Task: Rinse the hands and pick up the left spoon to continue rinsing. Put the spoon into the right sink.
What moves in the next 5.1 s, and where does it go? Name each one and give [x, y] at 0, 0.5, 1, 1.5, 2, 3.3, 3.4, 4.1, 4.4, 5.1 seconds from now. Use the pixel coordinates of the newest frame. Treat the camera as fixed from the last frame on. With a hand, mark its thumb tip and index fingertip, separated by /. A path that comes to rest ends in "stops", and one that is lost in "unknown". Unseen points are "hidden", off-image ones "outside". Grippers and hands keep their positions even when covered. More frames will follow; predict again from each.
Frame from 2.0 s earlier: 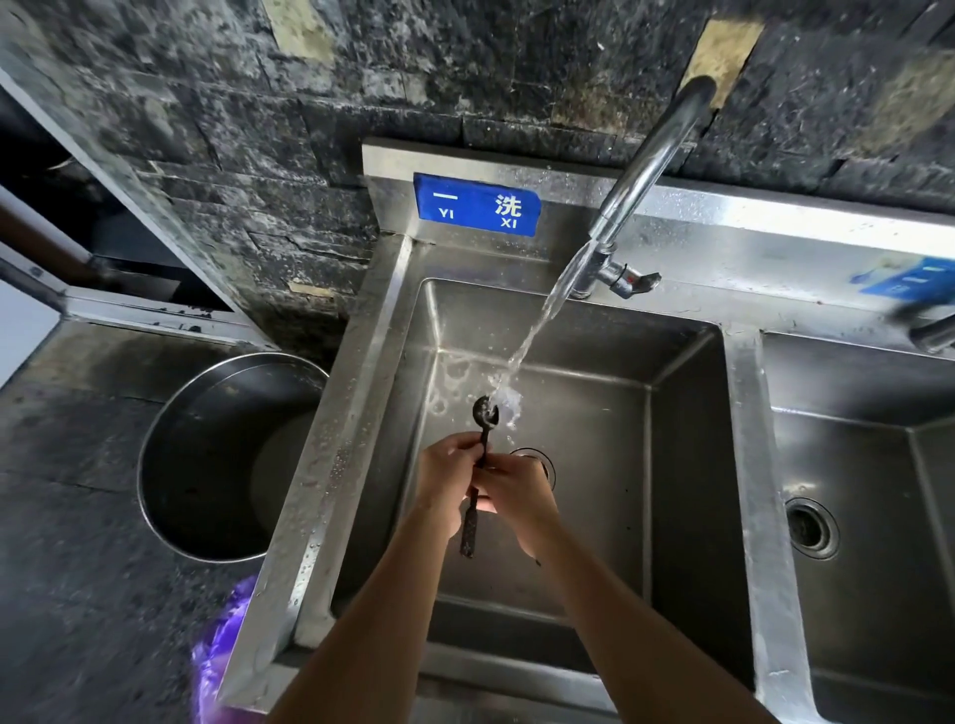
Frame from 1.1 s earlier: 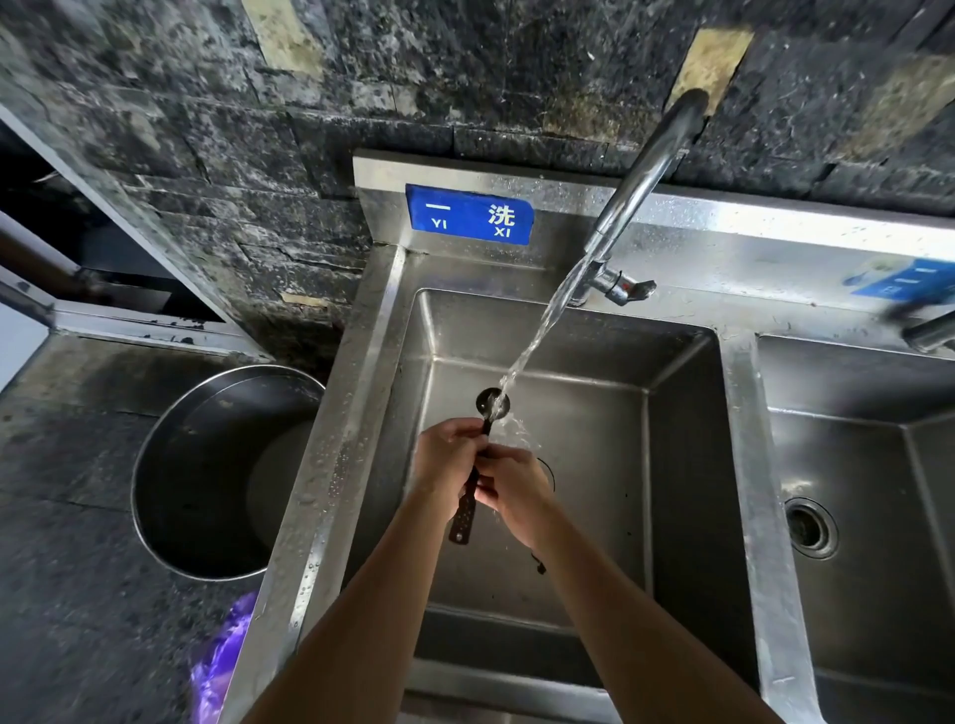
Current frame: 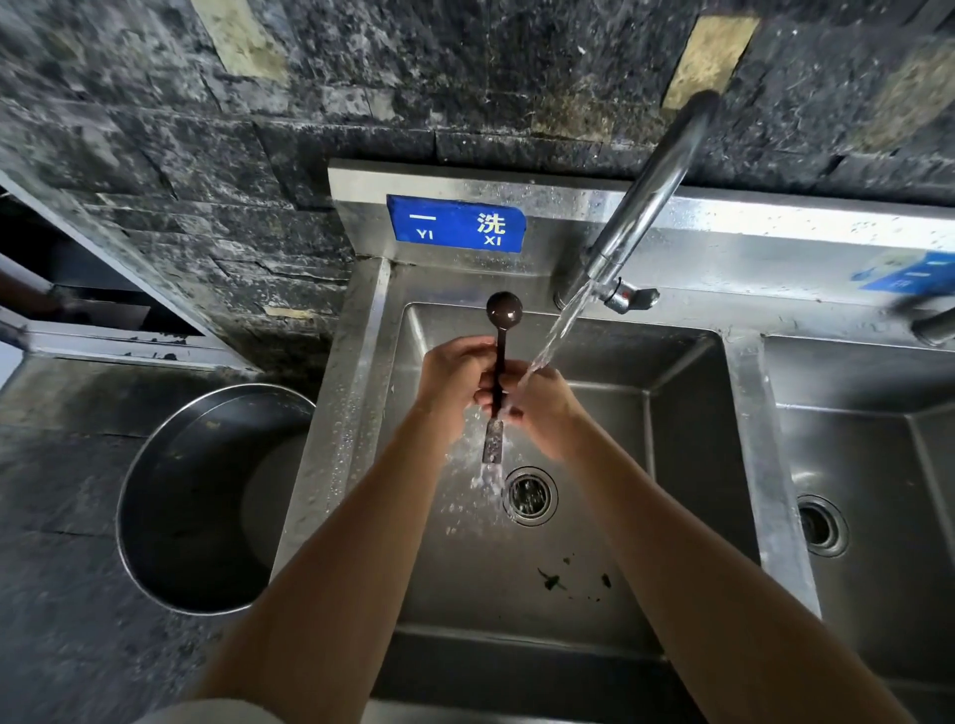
dark long-handled spoon: [498, 379] [502, 464] [503, 506] [505, 494] [511, 435] [843, 445] [853, 446] [799, 463] [766, 463] [757, 463]
left hand: [491, 360]/[500, 345] [499, 436]/[503, 427] [502, 468]/[502, 459] [509, 456]/[515, 448] [509, 412]/[518, 418] [852, 443]/[857, 430] [861, 445]/[866, 429] [805, 465]/[814, 461] [771, 464]/[780, 461] [761, 464]/[767, 460]
right hand: [504, 377]/[478, 382] [504, 466]/[484, 467] [489, 511]/[488, 500] [498, 494]/[485, 502] [509, 438]/[491, 437] [846, 437]/[832, 431] [854, 436]/[840, 436] [796, 458]/[785, 461] [771, 463]/[759, 467] [762, 464]/[757, 472]

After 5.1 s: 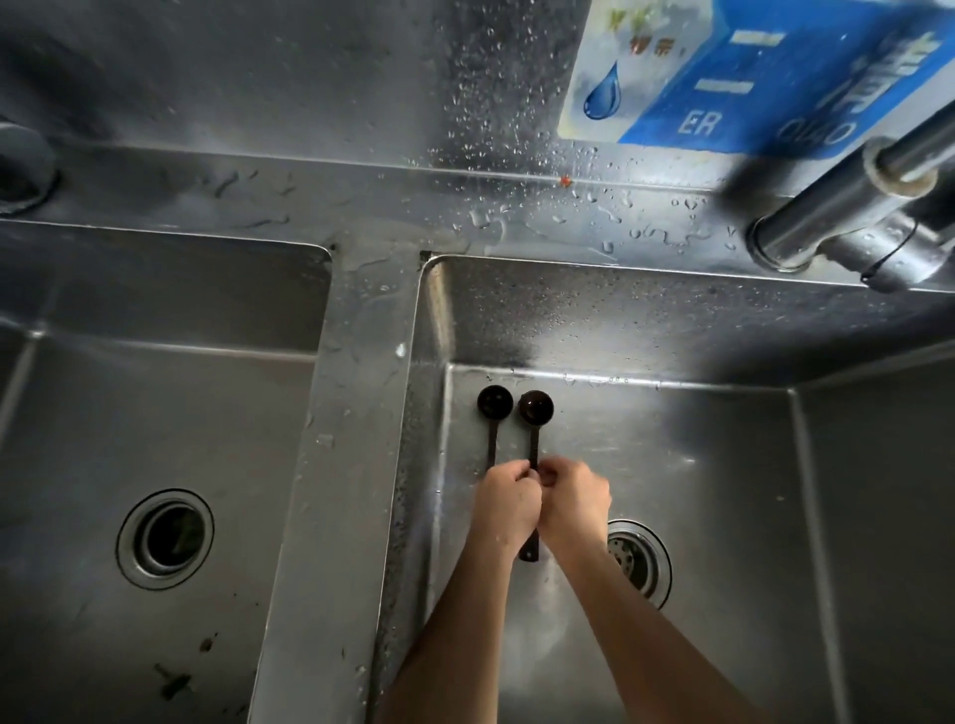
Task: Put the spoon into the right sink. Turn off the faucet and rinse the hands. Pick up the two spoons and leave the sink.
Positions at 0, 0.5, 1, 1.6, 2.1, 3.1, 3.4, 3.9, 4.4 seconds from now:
chrome faucet lever handle: [15, 167] [15, 167] [15, 167] outside outside outside stops
left hand: [528, 481]/[547, 472] [540, 464]/[570, 423] outside outside outside [9, 339]/[75, 325] [288, 359]/[322, 358] [525, 430]/[521, 401] [504, 457]/[495, 449]
right hand: [540, 477]/[532, 490] [554, 445]/[543, 416] outside outside outside [97, 367]/[135, 277] [408, 425]/[417, 338] [601, 464]/[602, 413] [534, 470]/[546, 463]

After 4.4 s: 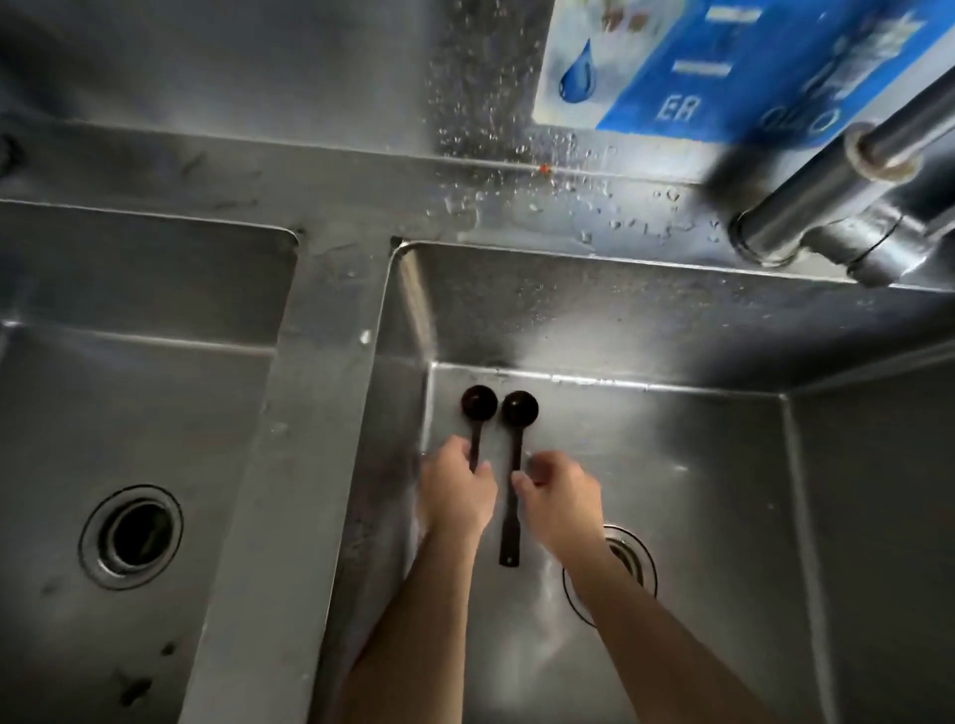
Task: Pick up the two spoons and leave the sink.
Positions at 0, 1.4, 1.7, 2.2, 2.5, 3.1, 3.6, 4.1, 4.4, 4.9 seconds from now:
dark long-handled spoon: [515, 479] [576, 465] [592, 465] [581, 531] outside hidden hidden hidden hidden hidden
dark long-handled spoon: [473, 472] [492, 447] [505, 454] [405, 472] [131, 677] hidden hidden hidden hidden hidden
left hand: [485, 458]/[476, 449] [496, 416]/[496, 416] [511, 417]/[514, 420] [427, 420]/[427, 387] [167, 600]/[221, 489] unknown
right hand: [516, 472]/[529, 465] [571, 447]/[562, 451] [585, 442]/[576, 448] [584, 471]/[562, 515] [509, 664]/outside unknown

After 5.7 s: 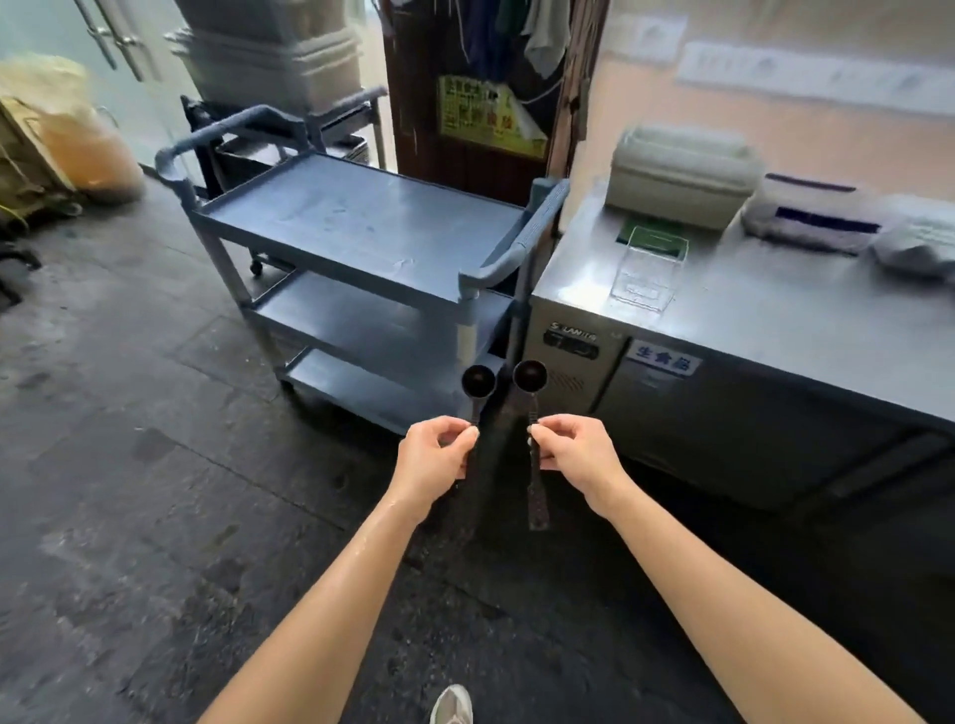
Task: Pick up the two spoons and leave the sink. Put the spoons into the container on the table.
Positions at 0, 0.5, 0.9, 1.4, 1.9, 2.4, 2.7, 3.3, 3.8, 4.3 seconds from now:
dark long-handled spoon: [534, 446] [606, 407] [682, 371] [703, 327] [683, 269] [678, 250] [675, 252] [668, 263] [664, 265] [659, 270]
dark long-handled spoon: [472, 445] [550, 394] [631, 359] [662, 315] [645, 260] [646, 243] [646, 248] [647, 260] [644, 265] [641, 265]
left hand: [474, 427]/[478, 432] [556, 374]/[558, 374] [636, 340]/[637, 341] [666, 299]/[664, 300] [649, 248]/[648, 252] [648, 233]/[649, 236] [649, 238]/[649, 242] [648, 252]/[649, 258] [640, 260]/[643, 264] [637, 263]/[642, 266]
right hand: [534, 428]/[530, 427] [612, 392]/[605, 390] [687, 355]/[681, 352] [705, 314]/[701, 312] [685, 261]/[681, 264] [681, 243]/[677, 245] [679, 246]/[675, 248] [673, 263]/[673, 261] [668, 269]/[670, 259] [663, 269]/[662, 269]

